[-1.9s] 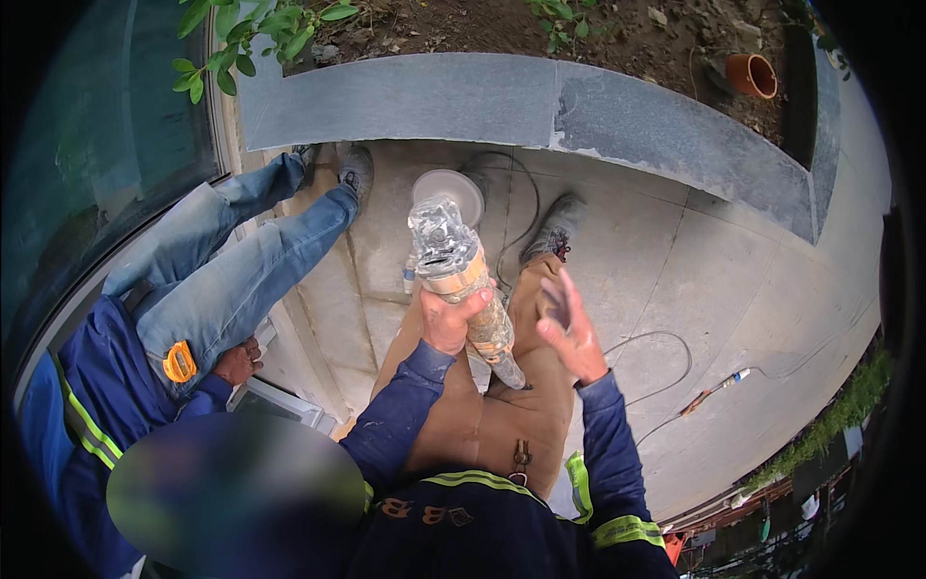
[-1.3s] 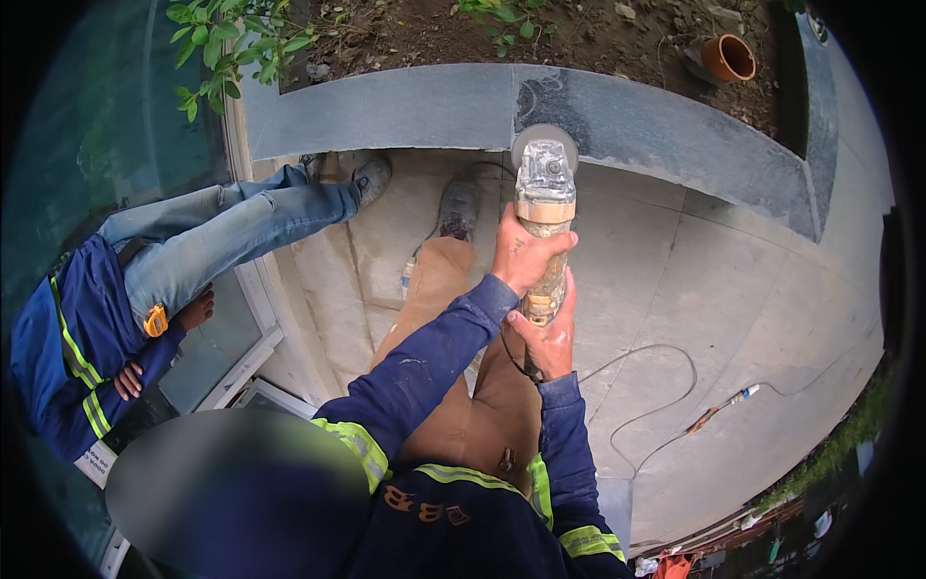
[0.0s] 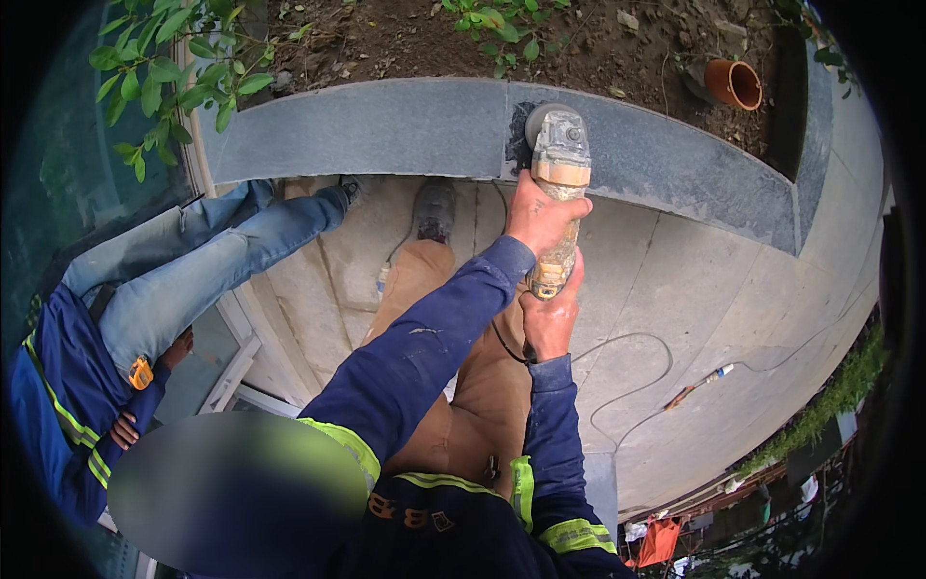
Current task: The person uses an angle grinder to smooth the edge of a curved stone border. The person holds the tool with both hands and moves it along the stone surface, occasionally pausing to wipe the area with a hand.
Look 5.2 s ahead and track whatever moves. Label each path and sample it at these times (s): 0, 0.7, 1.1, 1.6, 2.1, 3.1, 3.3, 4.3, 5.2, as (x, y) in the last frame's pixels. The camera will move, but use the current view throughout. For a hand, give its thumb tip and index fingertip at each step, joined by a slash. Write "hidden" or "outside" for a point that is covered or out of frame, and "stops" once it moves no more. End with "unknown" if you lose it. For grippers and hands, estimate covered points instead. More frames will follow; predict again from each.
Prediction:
left hand: (584, 200)/(550, 176) (587, 193)/(553, 170) (594, 193)/(558, 168) (590, 190)/(554, 166) (579, 198)/(539, 171) (595, 200)/(551, 172) (596, 215)/(553, 186) (582, 215)/(538, 187) (578, 215)/(536, 186)

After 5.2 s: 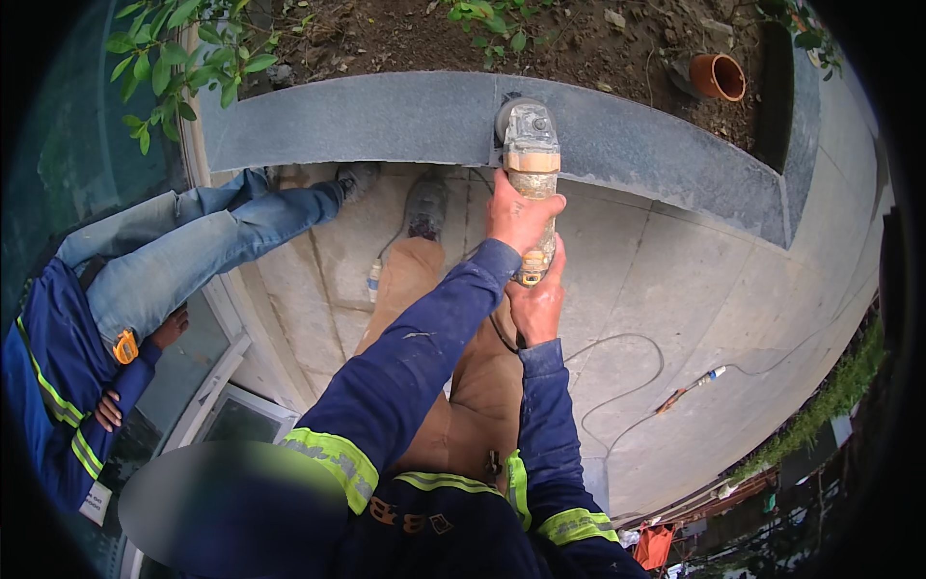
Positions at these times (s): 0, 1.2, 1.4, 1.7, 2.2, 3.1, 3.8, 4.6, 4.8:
dusty orange corded angle grinder: (532, 188) (529, 185) (532, 190) (526, 190) (531, 188) (528, 185) (525, 162) (527, 182) (523, 193)
left hand: (559, 198)/(518, 172) (556, 194)/(516, 170) (558, 199)/(518, 176) (554, 198)/(515, 174) (556, 197)/(516, 171) (551, 194)/(510, 171) (551, 173)/(509, 152) (550, 193)/(511, 170) (548, 199)/(510, 176)
right hand: (513, 277)/(559, 234) (517, 272)/(558, 230) (516, 278)/(558, 236) (511, 277)/(554, 236) (512, 276)/(556, 234) (508, 273)/(552, 230) (513, 257)/(553, 213) (510, 272)/(552, 230) (511, 277)/(551, 234)

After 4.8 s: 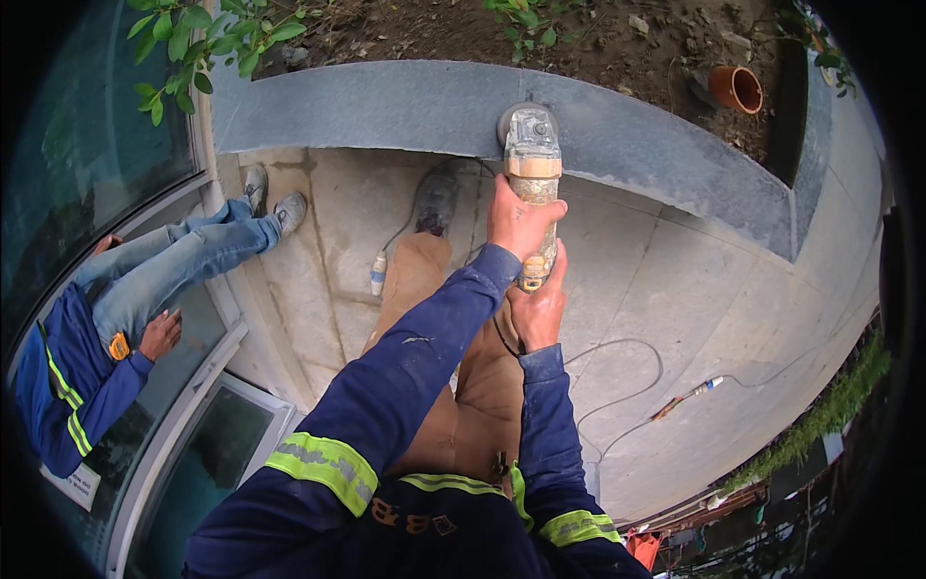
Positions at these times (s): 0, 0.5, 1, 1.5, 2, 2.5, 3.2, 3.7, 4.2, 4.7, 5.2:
dusty orange corded angle grinder: (534, 194) (530, 188) (535, 186) (532, 185) (540, 180) (543, 184) (538, 183) (547, 182) (544, 171) (556, 168) (562, 171)
left hand: (560, 201)/(521, 176) (555, 198)/(516, 174) (559, 197)/(520, 171) (558, 195)/(519, 170) (564, 195)/(524, 167) (567, 199)/(527, 171) (565, 195)/(523, 164) (571, 196)/(530, 166) (567, 184)/(528, 155) (581, 185)/(538, 154) (587, 189)/(544, 157)
right hand: (518, 280)/(561, 238) (512, 278)/(555, 235) (511, 273)/(558, 233) (511, 273)/(557, 232) (513, 270)/(561, 232) (515, 272)/(564, 235) (511, 269)/(561, 232) (516, 268)/(567, 231) (516, 263)/(565, 223) (523, 258)/(575, 221) (527, 261)/(580, 224)

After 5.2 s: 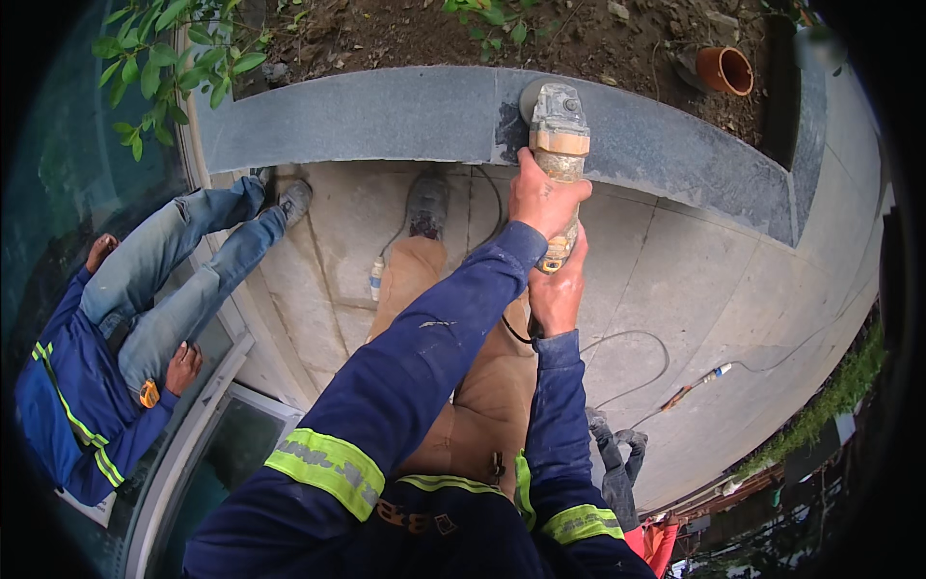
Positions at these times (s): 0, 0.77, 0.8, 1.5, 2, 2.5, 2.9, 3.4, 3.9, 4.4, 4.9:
dusty orange corded angle grinder: (558, 169) (566, 174) (566, 176) (574, 169) (576, 168) (581, 168) (583, 171) (572, 172) stops
left hand: (584, 186)/(539, 156) (594, 189)/(548, 160) (593, 190)/(547, 161) (601, 185)/(554, 156) (607, 182)/(563, 155) (607, 184)/(561, 155) (609, 187)/(565, 158) (601, 184)/(556, 157) stops
right hand: (530, 261)/(580, 221) (538, 264)/(589, 225) (538, 265)/(588, 226) (545, 260)/(595, 221) (549, 257)/(598, 220) (550, 259)/(599, 221) (551, 258)/(600, 223) (546, 262)/(593, 222) stops

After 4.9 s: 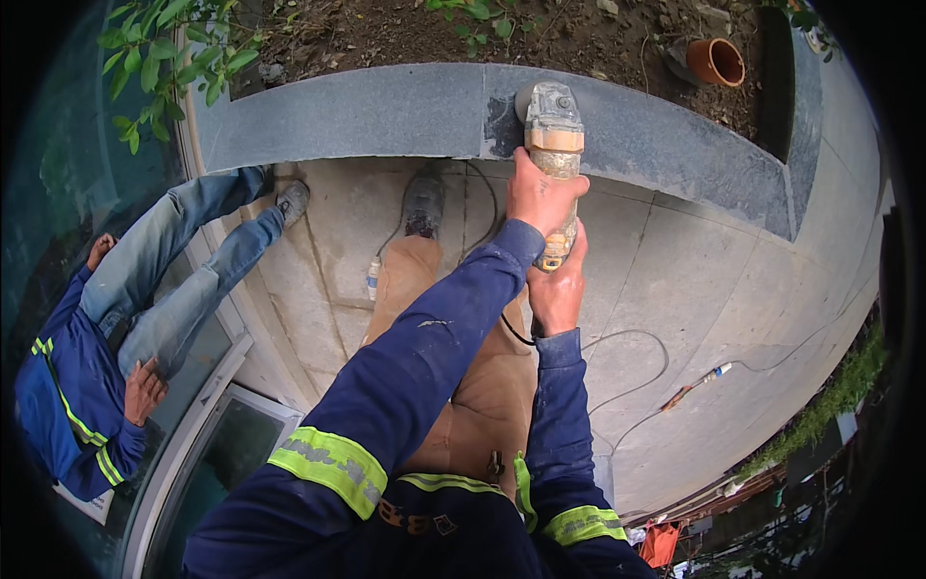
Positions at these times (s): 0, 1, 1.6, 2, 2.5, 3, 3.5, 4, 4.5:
dusty orange corded angle grinder: (554, 169) (548, 180) (551, 192) (542, 183) (546, 175) (551, 183) (542, 197) (532, 193) (534, 193)
left hand: (579, 179)/(536, 155) (575, 190)/(532, 164) (576, 203)/(534, 177) (571, 193)/(530, 167) (575, 187)/(531, 160) (578, 196)/(535, 169) (568, 207)/(525, 181) (560, 203)/(519, 178) (563, 200)/(525, 181)
right hand: (529, 262)/(578, 220) (526, 271)/(573, 229) (526, 279)/(573, 239) (522, 268)/(568, 228) (525, 263)/(572, 224) (527, 271)/(574, 231) (520, 282)/(566, 243) (514, 279)/(559, 238) (522, 280)/(566, 235)

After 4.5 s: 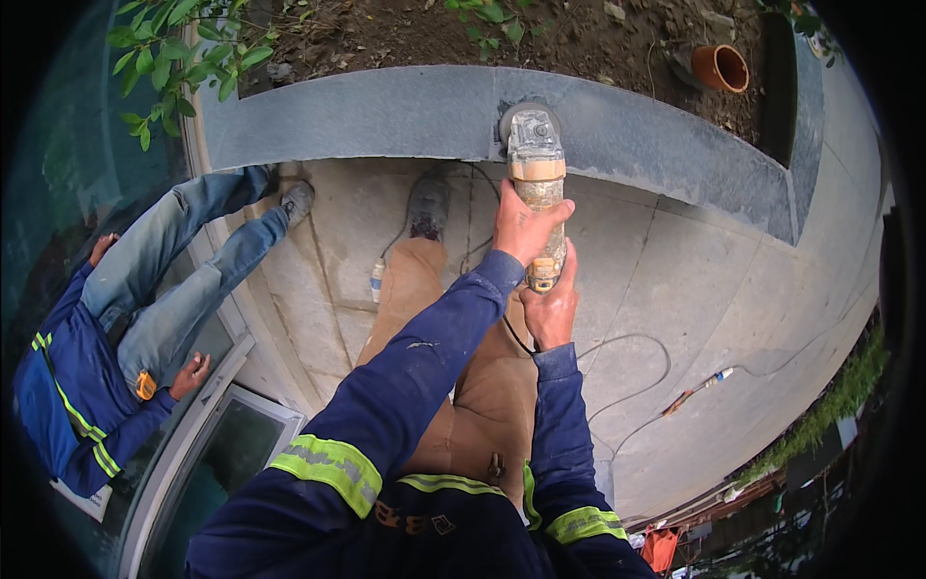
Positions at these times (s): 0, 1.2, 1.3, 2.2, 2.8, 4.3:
dusty orange corded angle grinder: (538, 195) (557, 193) (558, 186) (540, 201) (528, 184) (516, 198)
left hand: (567, 203)/(530, 184) (430, 327)/(412, 311) stops
right hand: (526, 282)/(570, 239) (540, 282)/(578, 234) (540, 278)/(576, 231) (532, 290)/(566, 241) (512, 279)/(552, 233) (502, 287)/(541, 243)

